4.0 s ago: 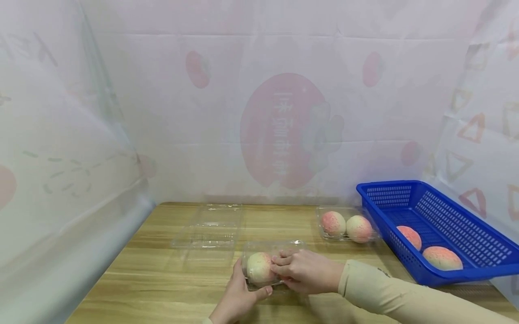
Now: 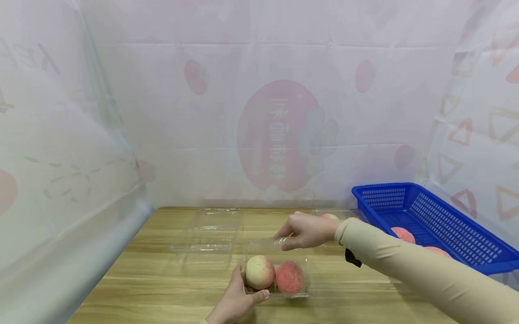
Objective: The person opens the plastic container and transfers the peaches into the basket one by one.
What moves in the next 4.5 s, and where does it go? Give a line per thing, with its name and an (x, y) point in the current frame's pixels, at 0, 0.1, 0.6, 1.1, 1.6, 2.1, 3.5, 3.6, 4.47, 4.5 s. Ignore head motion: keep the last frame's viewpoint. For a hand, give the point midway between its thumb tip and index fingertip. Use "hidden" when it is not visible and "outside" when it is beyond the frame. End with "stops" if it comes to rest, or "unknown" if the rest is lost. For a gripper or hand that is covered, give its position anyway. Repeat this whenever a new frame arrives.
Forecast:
right hand: (270, 245) (270, 241) (272, 219) (274, 210) (273, 205) (272, 209) (276, 242) (277, 242) (282, 255) (283, 256)

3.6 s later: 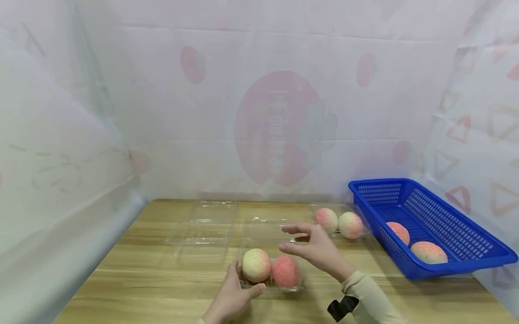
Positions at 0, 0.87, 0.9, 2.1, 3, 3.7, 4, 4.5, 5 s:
right hand: (274, 237) (279, 250) (279, 250) (272, 268) stops

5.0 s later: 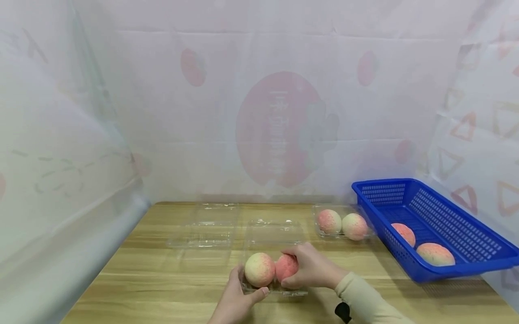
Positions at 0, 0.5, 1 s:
pink peach: (288, 269) (290, 259) (309, 238)
right hand: (275, 274) (274, 257) (295, 233)

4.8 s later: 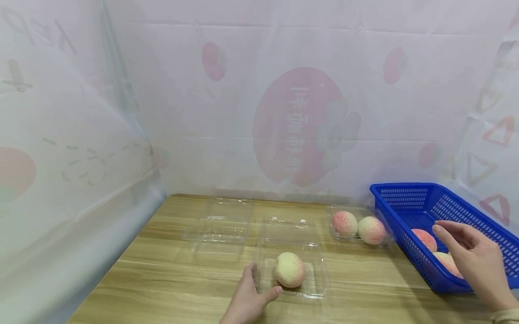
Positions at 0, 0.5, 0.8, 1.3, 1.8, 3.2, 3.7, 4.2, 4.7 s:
right hand: (427, 227) (408, 222) (391, 222) (348, 228) (318, 238) (277, 262) (274, 267) stops

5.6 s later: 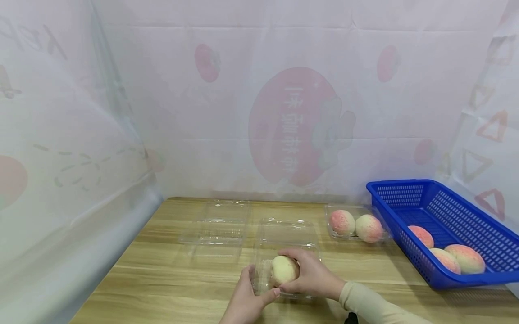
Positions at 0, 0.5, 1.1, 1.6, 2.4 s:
pale yellow peach: (286, 271) (286, 269) (288, 264) (292, 257) (324, 237)
right hand: (271, 269) (271, 269) (273, 262) (278, 254) (310, 234)

